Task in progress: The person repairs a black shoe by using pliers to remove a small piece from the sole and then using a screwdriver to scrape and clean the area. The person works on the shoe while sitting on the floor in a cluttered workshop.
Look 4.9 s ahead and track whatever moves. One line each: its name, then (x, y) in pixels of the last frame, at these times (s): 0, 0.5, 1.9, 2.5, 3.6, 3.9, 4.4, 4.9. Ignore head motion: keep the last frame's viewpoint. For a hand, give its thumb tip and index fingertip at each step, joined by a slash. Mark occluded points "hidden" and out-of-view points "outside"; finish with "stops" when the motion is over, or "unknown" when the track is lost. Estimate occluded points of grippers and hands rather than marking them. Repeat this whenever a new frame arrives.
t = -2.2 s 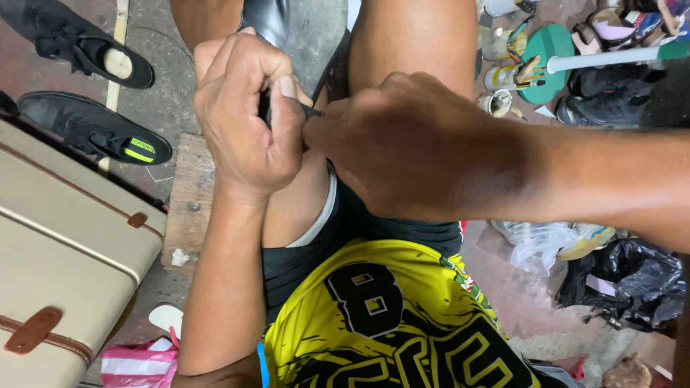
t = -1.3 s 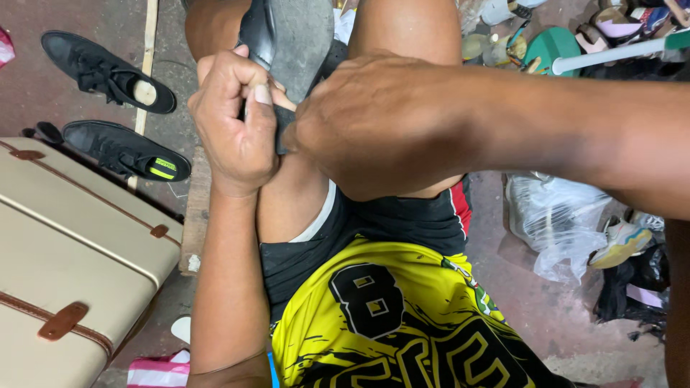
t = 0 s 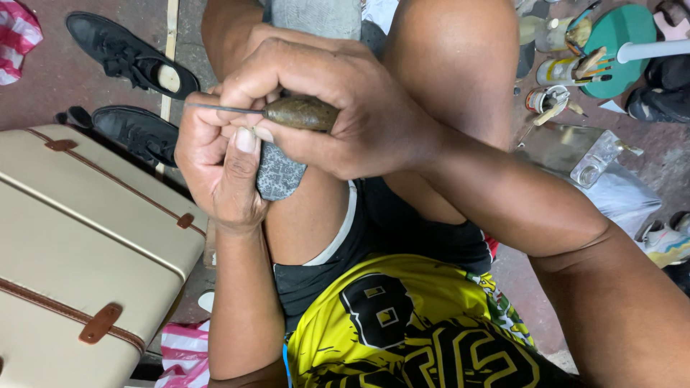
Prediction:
black shoe with grey sole: (307, 27) (295, 53) (290, 94) (278, 104) (284, 96) (286, 92) (286, 82) (281, 90)
wooden-handled awl: (282, 112) (317, 112) (307, 183) (294, 207) (313, 182) (313, 170) (322, 148) (311, 166)
small nail: hidden (295, 141) hidden hidden hidden hidden (274, 175) hidden
left hand: (246, 134)/(250, 127) (245, 135)/(247, 122) (242, 141)/(248, 135) (220, 136)/(238, 128) (226, 140)/(238, 130) (231, 142)/(241, 129) (216, 139)/(230, 129) (220, 143)/(232, 131)
right hand: (265, 123)/(247, 111) (306, 142)/(288, 125) (290, 189)/(278, 183) (294, 197)/(267, 199) (289, 194)/(274, 178) (290, 185)/(273, 175) (291, 171)/(281, 164) (282, 181)/(273, 166)

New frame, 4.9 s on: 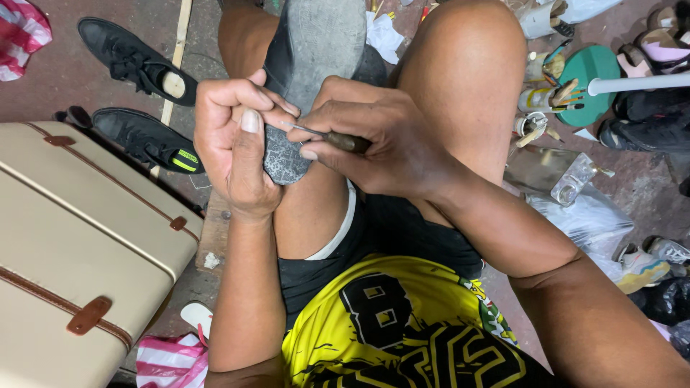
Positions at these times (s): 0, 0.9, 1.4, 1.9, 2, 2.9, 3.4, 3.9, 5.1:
wooden-handled awl: (334, 138) (344, 137) (345, 146) (338, 151) (339, 151) (321, 177) (333, 162) (322, 158) (340, 157)
right hand: (305, 152)/(299, 135) (312, 160)/(319, 153) (303, 158)/(301, 145) (301, 165)/(304, 144) (301, 166)/(305, 145) (308, 171)/(298, 159) (302, 175)/(301, 162) (290, 179)/(301, 163) (298, 186)/(300, 167)

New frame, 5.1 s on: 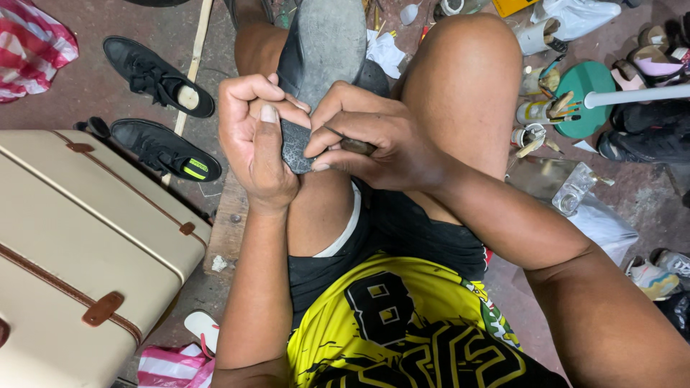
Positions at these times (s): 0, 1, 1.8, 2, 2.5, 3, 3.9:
black shoe with grey sole: (318, 70) (319, 69) (321, 67) (322, 65) (333, 55) outside outside
wooden-handled awl: (350, 144) (352, 134) (351, 135) (351, 136) (418, 64) outside outside
small nail: hidden hidden hidden hidden (369, 85) outside outside
left hand: (272, 108)/(274, 95) (271, 105)/(273, 95) (270, 106)/(270, 96) (268, 111)/(271, 97) (332, 160)/(316, 101) outside outside
right hand: (313, 170)/(315, 153) (315, 160)/(315, 150) (314, 157)/(310, 149) (317, 156)/(312, 150) (383, 75)/(381, 83) outside outside

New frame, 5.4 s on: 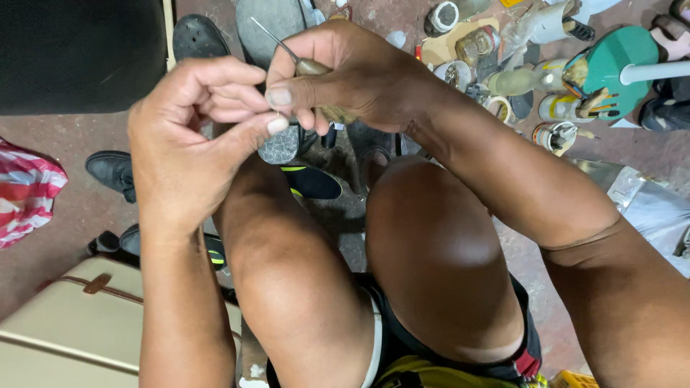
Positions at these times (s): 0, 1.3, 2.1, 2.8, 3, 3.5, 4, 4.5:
black shoe with grey sole: (270, 48) (295, 109) (291, 54) (295, 96) (288, 90) (286, 90) (288, 91) (289, 99)
wooden-handled awl: (308, 69) hidden (338, 125) (328, 155) (326, 163) (337, 173) (343, 177) (340, 185)
small nail: (277, 111) hidden hidden hidden hidden hidden (262, 138) hidden
left hand: (274, 116)/(259, 81) (223, 215)/(224, 216) (256, 123)/(256, 122) (235, 145)/(238, 150) (241, 142)/(246, 144) (253, 129)/(255, 126) (257, 146)/(260, 146) (256, 152)/(262, 151)
right hand: (274, 94)/(278, 102) (284, 197)/(301, 134) (286, 144)/(300, 87) (302, 181)/(309, 137) (294, 177)/(304, 128) (321, 156)/(313, 131) (321, 150)/(323, 151) (320, 154)/(324, 155)

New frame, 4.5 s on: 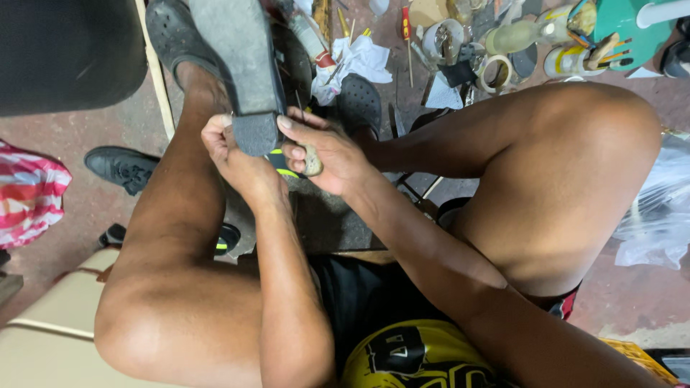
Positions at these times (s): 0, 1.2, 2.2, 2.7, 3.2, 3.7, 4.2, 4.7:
black shoe with grey sole: (243, 63) (228, 29) (230, 49) (230, 49) (230, 42) (235, 43) (238, 46) (242, 49)
wooden-handled awl: (309, 151) (296, 114) (346, 201) (321, 162) (296, 122) stops
small nail: hidden (204, 98) (310, 194) (281, 156) (248, 115) (255, 115) stops
left hand: (226, 125)/(231, 124) (199, 92)/(210, 95) (307, 205)/(301, 196) (259, 163)/(262, 168) (240, 119)/(239, 116) (246, 118)/(243, 115) stops
right hand: (285, 120)/(291, 122) (288, 88)/(281, 63) (323, 192)/(317, 198) (288, 161)/(291, 131) (262, 134)/(263, 83) stops

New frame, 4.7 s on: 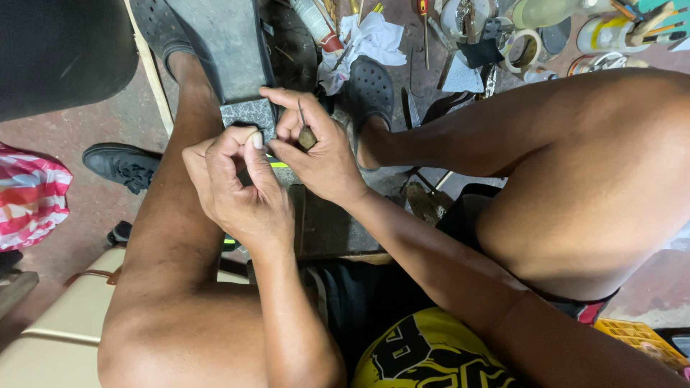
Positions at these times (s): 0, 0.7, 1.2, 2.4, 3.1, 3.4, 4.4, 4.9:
black shoe with grey sole: (235, 56) (234, 61) (230, 65) (238, 71) (238, 79) (238, 82) (225, 73) (229, 84)
hammer: hidden hidden hidden hidden (469, 212) (467, 209) outside (361, 253)
left hand: (252, 134)/(247, 132) (263, 132)/(255, 129) (265, 135)/(255, 131) (245, 148)/(248, 140) unknown
right hand: (270, 145)/(267, 90) (271, 144)/(267, 91) (266, 141)/(265, 92) (574, 139)/(568, 132) (541, 132)/(579, 121) (448, 203)/(443, 197) (566, 295)/(558, 215) (368, 233)/(373, 188)

